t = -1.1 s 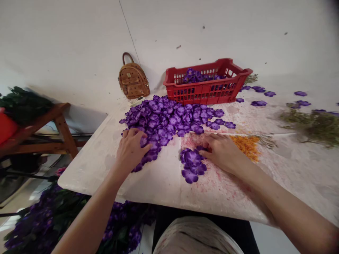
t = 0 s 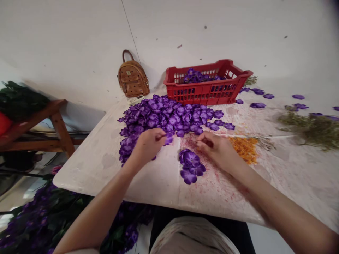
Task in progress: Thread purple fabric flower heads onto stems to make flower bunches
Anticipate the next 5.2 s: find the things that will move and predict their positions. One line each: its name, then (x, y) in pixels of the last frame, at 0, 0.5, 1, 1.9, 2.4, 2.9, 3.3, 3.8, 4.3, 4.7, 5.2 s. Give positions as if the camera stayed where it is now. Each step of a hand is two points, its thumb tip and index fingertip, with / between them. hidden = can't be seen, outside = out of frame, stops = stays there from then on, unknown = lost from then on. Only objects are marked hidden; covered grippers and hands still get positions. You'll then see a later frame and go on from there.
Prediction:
purple fabric flower head: hidden (184, 153) (187, 149) (192, 142) (196, 138) (198, 141) (197, 140) (197, 138) (200, 136) (207, 133) (207, 135)
purple fabric petal layer: hidden hidden hidden hidden hidden hidden hidden (194, 139) (185, 138) (186, 137) (189, 136)
left hand: (166, 139)/(166, 141) (191, 158)/(191, 152) (184, 145)/(185, 146) (198, 148)/(195, 143) (196, 141)/(193, 144) (196, 142)/(193, 144) (193, 139)/(192, 143) (193, 137)/(192, 141) (187, 134)/(187, 132) (160, 144)/(161, 139) (186, 139)/(190, 141)
right hand: (197, 143)/(199, 146) (195, 149)/(198, 152) (210, 148)/(210, 152) (197, 138)/(203, 147) (195, 139)/(200, 143) (196, 139)/(199, 143) (195, 138)/(197, 140) (199, 136)/(199, 142) (202, 134)/(202, 138) (209, 130)/(210, 137) (211, 132)/(204, 133)

